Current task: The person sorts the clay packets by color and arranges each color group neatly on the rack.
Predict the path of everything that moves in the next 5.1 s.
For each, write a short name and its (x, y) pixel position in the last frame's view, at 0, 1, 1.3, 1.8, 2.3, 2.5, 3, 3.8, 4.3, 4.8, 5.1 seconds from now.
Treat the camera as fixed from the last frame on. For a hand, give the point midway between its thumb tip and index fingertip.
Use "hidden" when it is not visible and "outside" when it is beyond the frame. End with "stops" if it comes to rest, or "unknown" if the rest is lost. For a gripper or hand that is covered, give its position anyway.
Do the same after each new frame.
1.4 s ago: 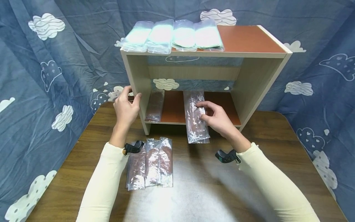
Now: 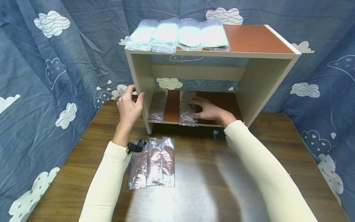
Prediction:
brown clay packet in clear plastic: (188, 109) (178, 106) (175, 106) stops
brown clay packet in clear plastic: (168, 162) (168, 162) (168, 162) (168, 162) (168, 162) (168, 162) (168, 162) (181, 163) (187, 164) (189, 166) (190, 166)
right hand: (195, 109) (185, 108) (181, 107) (180, 106) (187, 105) (190, 116) (176, 151) (186, 161) (192, 162) stops

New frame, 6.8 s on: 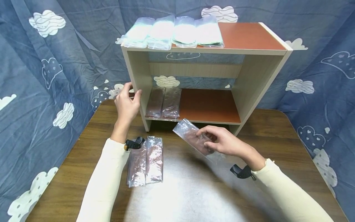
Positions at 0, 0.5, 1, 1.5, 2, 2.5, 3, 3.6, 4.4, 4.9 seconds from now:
brown clay packet in clear plastic: (198, 140) (205, 120) (198, 109) (198, 106) (198, 105) (198, 105) (195, 105) (188, 104) stops
right hand: (206, 140) (211, 117) (205, 103) (204, 101) (206, 102) (205, 107) (201, 106) (194, 106) (196, 102) (167, 154)

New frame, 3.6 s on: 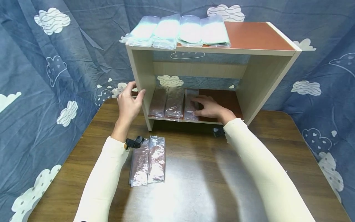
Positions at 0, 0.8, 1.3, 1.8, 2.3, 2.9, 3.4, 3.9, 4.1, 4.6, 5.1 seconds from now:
brown clay packet in clear plastic: (157, 159) (157, 159) (157, 159) (157, 157) (162, 157) (189, 159) (205, 162) (206, 163) (205, 163) (217, 156) (215, 157)
brown clay packet in clear plastic: (140, 163) (140, 163) (140, 163) (140, 163) (145, 162) (172, 164) (188, 165) stops
right hand: (197, 106) (200, 102) (170, 155) (145, 175) (151, 175) (180, 177) (195, 179) (212, 157) (211, 158) (223, 152) (222, 155)

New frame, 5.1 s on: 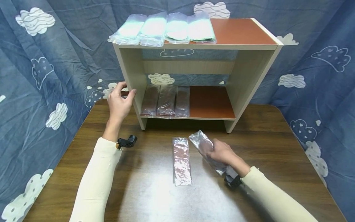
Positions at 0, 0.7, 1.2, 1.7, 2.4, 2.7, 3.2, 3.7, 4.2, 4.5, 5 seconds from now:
brown clay packet in clear plastic: (208, 152) (207, 152) (210, 153) (209, 152) (215, 148) (215, 148) (215, 135) (207, 108) (202, 102) (201, 102) (198, 101)
right hand: (214, 150) (213, 148) (215, 144) (216, 148) (223, 148) (223, 148) (222, 136) (213, 107) (207, 98) (206, 98) (203, 100)

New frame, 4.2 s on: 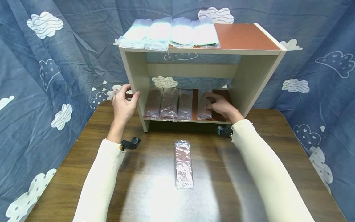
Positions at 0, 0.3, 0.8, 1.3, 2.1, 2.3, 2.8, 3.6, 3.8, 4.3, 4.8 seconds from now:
brown clay packet in clear plastic: (184, 164) (184, 164) (184, 164) (184, 164) (184, 164) (184, 164) (184, 164) (187, 163) (191, 162) (195, 162) (195, 161)
right hand: (210, 101) (209, 101) (205, 103) (205, 103) (211, 109) (209, 113) (189, 149) (193, 161) (197, 159) (201, 158) (199, 156)

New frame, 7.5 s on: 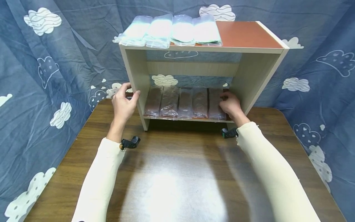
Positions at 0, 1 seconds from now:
right hand: (225, 100) (229, 113)

